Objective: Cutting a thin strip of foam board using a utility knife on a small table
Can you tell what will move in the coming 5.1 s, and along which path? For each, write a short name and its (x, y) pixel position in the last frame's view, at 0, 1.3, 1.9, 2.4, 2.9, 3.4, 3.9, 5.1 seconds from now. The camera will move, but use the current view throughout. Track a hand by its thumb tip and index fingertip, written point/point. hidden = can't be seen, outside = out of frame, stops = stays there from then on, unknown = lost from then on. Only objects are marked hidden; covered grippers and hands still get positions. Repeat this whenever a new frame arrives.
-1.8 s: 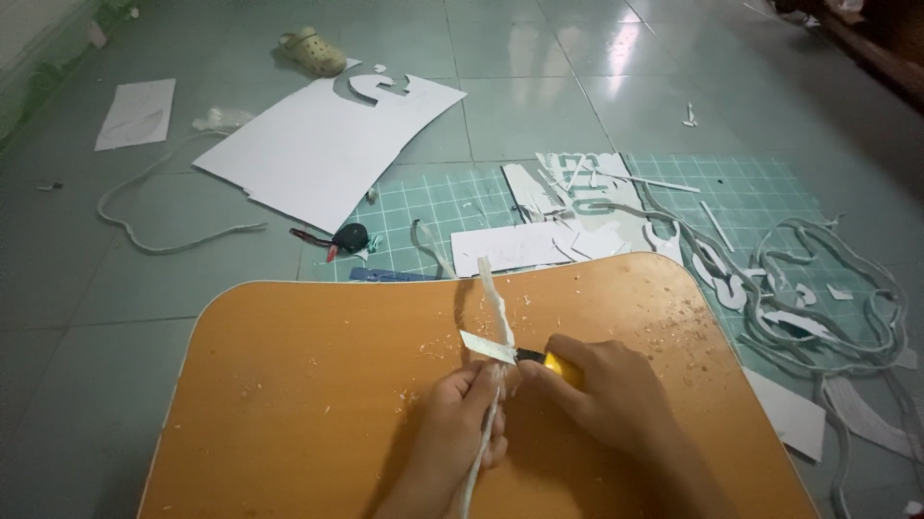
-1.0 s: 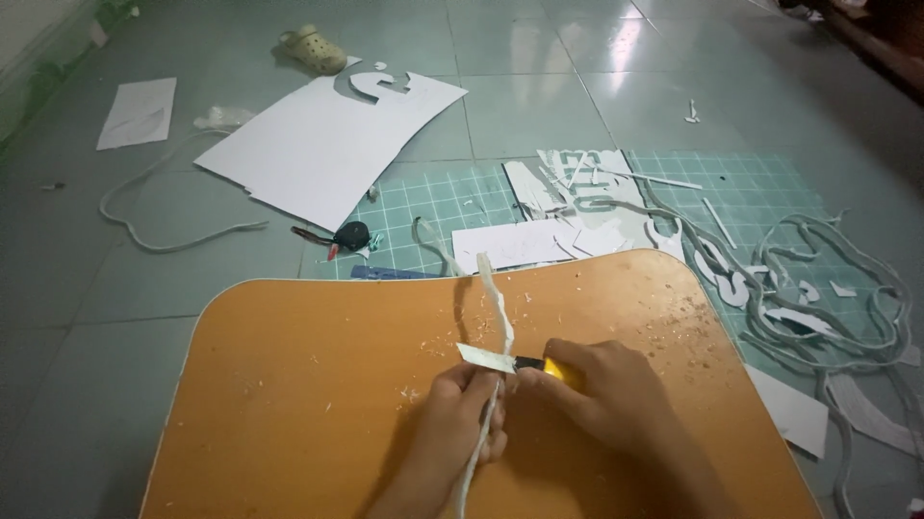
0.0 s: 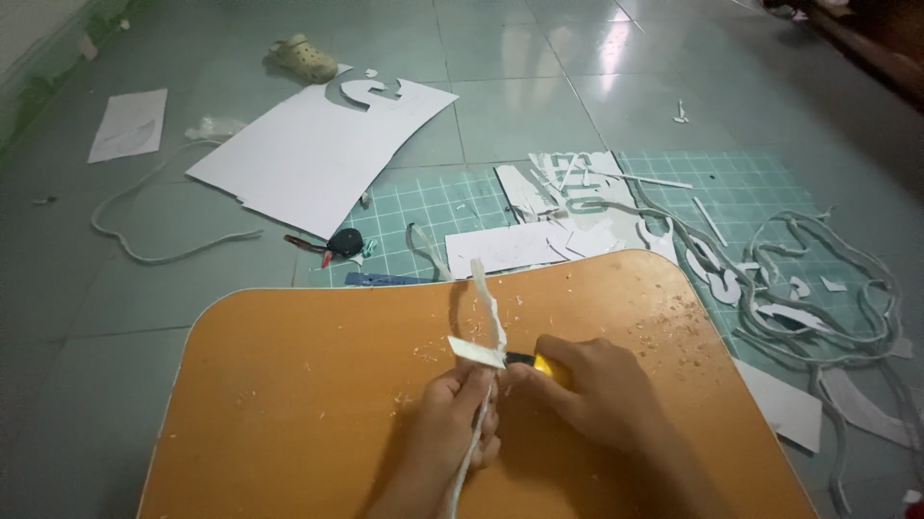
left hand: (488, 366)/(507, 381) (480, 369)/(490, 382) (482, 373)/(489, 393) (485, 369)/(490, 395) (481, 358)/(494, 392) (494, 364)/(500, 397) (488, 371)/(501, 375) (481, 371)/(507, 391)

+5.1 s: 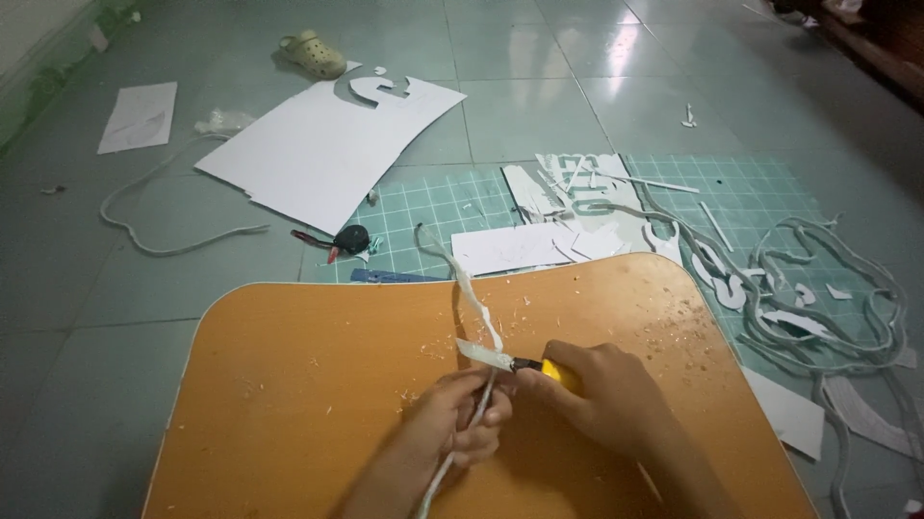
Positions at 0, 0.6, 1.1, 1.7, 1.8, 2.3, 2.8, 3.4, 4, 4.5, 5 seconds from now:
yellow and black utility knife: (550, 369) (546, 373) (546, 374) (545, 373) (544, 372) (544, 362) (543, 362) (541, 360) (542, 377) (535, 374) (550, 347)
right hand: (522, 376)/(565, 390) (517, 381)/(564, 394) (517, 383)/(564, 396) (514, 380)/(564, 395) (513, 377)/(563, 395) (522, 367)/(561, 378) (519, 368)/(558, 379) (518, 366)/(549, 377) (511, 386)/(554, 400) (507, 382)/(550, 390) (525, 349)/(550, 354)

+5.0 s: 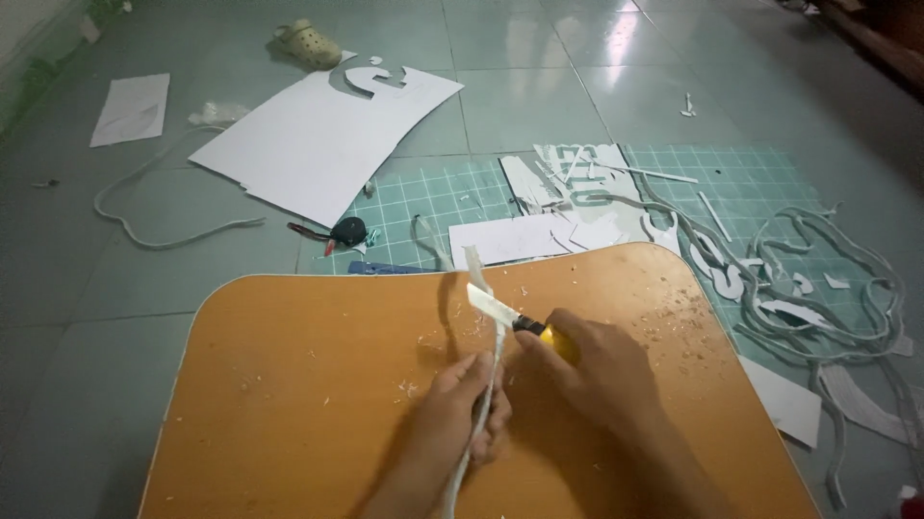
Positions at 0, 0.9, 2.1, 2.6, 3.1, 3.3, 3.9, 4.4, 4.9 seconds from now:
yellow and black utility knife: (549, 336) (544, 353) (544, 362) (546, 352) (545, 363) (545, 359) (546, 356) stops
right hand: (524, 338)/(549, 343) (517, 357)/(562, 376) (516, 372)/(561, 384) (519, 358)/(563, 374) (517, 372)/(563, 384) (518, 366)/(561, 378) (519, 364)/(560, 373) (516, 358)/(561, 375) (521, 354)/(556, 368)

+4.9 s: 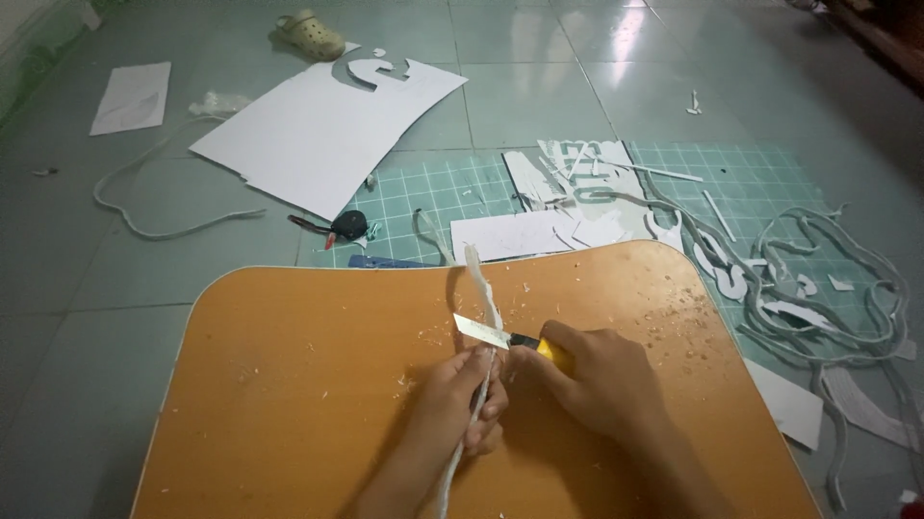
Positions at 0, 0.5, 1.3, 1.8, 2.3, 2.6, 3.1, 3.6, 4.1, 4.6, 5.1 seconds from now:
right hand: (523, 351)/(558, 366) (521, 354)/(560, 367) (515, 364)/(556, 378) (517, 354)/(553, 363) (514, 359)/(555, 376) (517, 355)/(557, 370) (529, 348)/(558, 358) (511, 370)/(557, 384) (530, 339)/(566, 355) (521, 358)/(565, 373) (523, 363)/(568, 378)

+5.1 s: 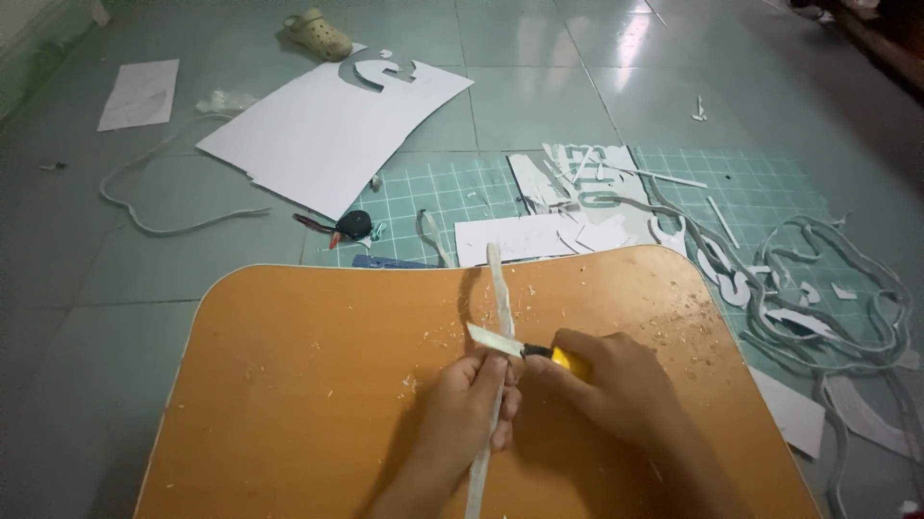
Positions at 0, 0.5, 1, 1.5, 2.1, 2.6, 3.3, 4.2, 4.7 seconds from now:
right hand: (530, 364)/(576, 380) (540, 346)/(563, 359) (530, 370)/(565, 385) (528, 358)/(571, 377) (521, 370)/(561, 384) (528, 353)/(563, 368) (525, 357)/(559, 375) (532, 354)/(565, 367) (530, 353)/(571, 372)

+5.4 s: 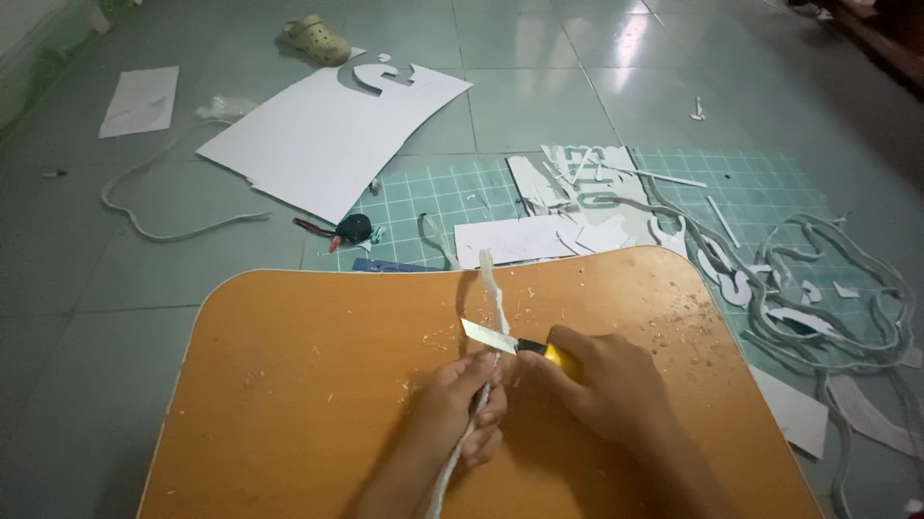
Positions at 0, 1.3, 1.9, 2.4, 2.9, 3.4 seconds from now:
thin white foam strip: (487, 388) (486, 389) (489, 392) (494, 388) (505, 376) (498, 328)
yellow and black utility knife: (553, 355) (554, 364) (552, 366) (569, 337) (594, 332) (539, 272)
left hand: (490, 350)/(495, 386) (493, 357)/(498, 387) (499, 361)/(499, 390) (495, 355)/(498, 393) (500, 362)/(502, 403) (495, 305)/(502, 349)
right hand: (529, 357)/(566, 372) (528, 372)/(570, 379) (523, 375)/(571, 386) (546, 339)/(583, 354) (555, 317)/(550, 333) (506, 240)/(491, 245)

